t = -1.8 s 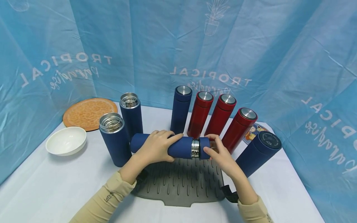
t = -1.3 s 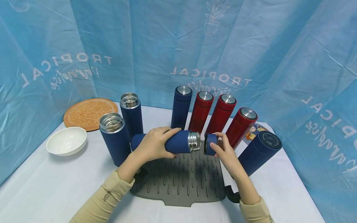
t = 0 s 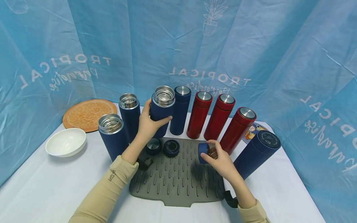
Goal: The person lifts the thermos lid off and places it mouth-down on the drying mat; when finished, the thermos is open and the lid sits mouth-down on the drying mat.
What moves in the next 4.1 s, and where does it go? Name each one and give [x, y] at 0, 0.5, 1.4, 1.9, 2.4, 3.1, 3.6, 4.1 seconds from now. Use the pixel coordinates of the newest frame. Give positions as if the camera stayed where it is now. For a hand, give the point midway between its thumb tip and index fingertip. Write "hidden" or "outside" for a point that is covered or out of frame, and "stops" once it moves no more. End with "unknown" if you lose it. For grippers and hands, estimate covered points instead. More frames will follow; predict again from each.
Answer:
blue lid with dark top: [205, 153] [203, 154] [202, 155] [201, 154] [195, 147] [188, 149] stops
right hand: [200, 148] [199, 150] [198, 151] [196, 150] [190, 145] [184, 147] [183, 148] [196, 150]

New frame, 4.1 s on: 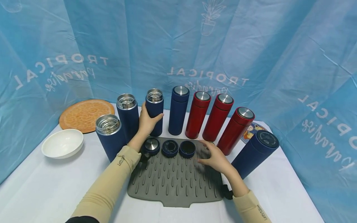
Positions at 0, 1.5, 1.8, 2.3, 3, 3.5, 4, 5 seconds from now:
blue thermos body: [178, 115] [178, 115] [178, 114] [179, 114] [175, 113] [173, 121] [171, 138] [167, 142]
blue lid with silver top: [180, 93] [180, 93] [180, 93] [181, 94] [174, 92] [179, 103] [203, 135] [203, 147]
right hand: [194, 150] [207, 168] [207, 168] [206, 168] [207, 169] [207, 169] [208, 137] [198, 142]

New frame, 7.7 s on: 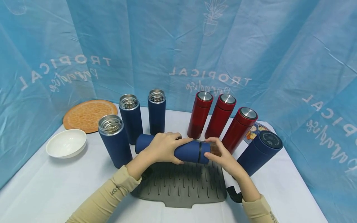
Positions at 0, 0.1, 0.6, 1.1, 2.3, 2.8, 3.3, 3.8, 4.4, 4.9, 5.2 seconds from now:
blue thermos body: [168, 148] [168, 148] [167, 148] [167, 149] [167, 149] [166, 148] [167, 149] [166, 148] [167, 149] [170, 143] [178, 130]
blue lid with silver top: [205, 152] [205, 153] [204, 152] [205, 153] [204, 153] [204, 151] [205, 153] [205, 152] [207, 153] [215, 151] [214, 154]
left hand: [184, 151] [184, 151] [183, 150] [183, 151] [182, 151] [181, 150] [182, 151] [181, 150] [182, 150] [180, 141] [179, 129]
right hand: [201, 147] [201, 148] [201, 143] [202, 146] [201, 147] [201, 144] [201, 145] [201, 147] [203, 145] [211, 145] [209, 149]

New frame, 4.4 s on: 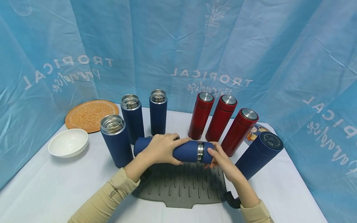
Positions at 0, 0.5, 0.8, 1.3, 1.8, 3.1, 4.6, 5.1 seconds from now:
blue thermos body: [168, 149] [171, 143] [179, 130] [176, 119] [180, 120] [181, 116] stops
blue lid with silver top: [208, 153] [215, 151] [215, 155] [214, 157] [213, 158] [211, 157] [208, 151] [207, 151]
left hand: [183, 150] [181, 142] [180, 129] [174, 113] [177, 115] [177, 109] [169, 134] [154, 157]
right hand: [204, 146] [212, 145] [210, 149] [208, 153] [208, 155] [204, 154] [202, 149] [201, 150]

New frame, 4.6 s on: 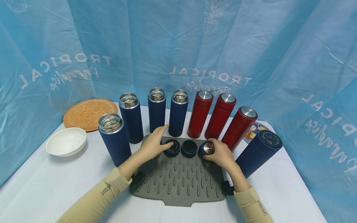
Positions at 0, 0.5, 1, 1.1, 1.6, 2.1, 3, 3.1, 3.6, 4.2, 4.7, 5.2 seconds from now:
red thermos body: [199, 118] [199, 118] [199, 118] [199, 118] [199, 118] [199, 118] [197, 118] [197, 118] [198, 120] [194, 134] [207, 150] [206, 154]
red lid with silver top: [205, 98] [205, 98] [205, 98] [205, 98] [205, 98] [205, 98] [202, 99] [202, 99] [204, 99] [179, 122] [176, 140] [174, 147]
left hand: [168, 133] [152, 156] [148, 166] [148, 167] [148, 168] [148, 167] [148, 167] [148, 167] [149, 167] [149, 167] [149, 167] [162, 147]
right hand: [201, 148] [200, 148] [201, 149] [200, 148] [200, 127] [199, 112] [194, 111] [194, 111] [195, 112] [187, 131] [187, 144] [185, 150]

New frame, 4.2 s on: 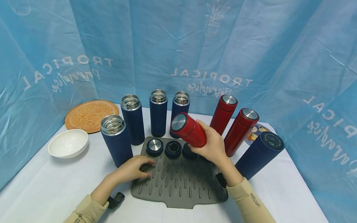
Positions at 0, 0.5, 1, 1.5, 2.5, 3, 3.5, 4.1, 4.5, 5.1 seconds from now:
red thermos body: [197, 136] [209, 151] [208, 155] stops
red lid with silver top: [181, 124] [178, 142] [176, 148] [173, 149] stops
left hand: [151, 169] [151, 168] [163, 148] [174, 141] [171, 142] [173, 146] [170, 149] [169, 141] [170, 140] [170, 147]
right hand: [189, 132] [188, 146] [186, 151] stops

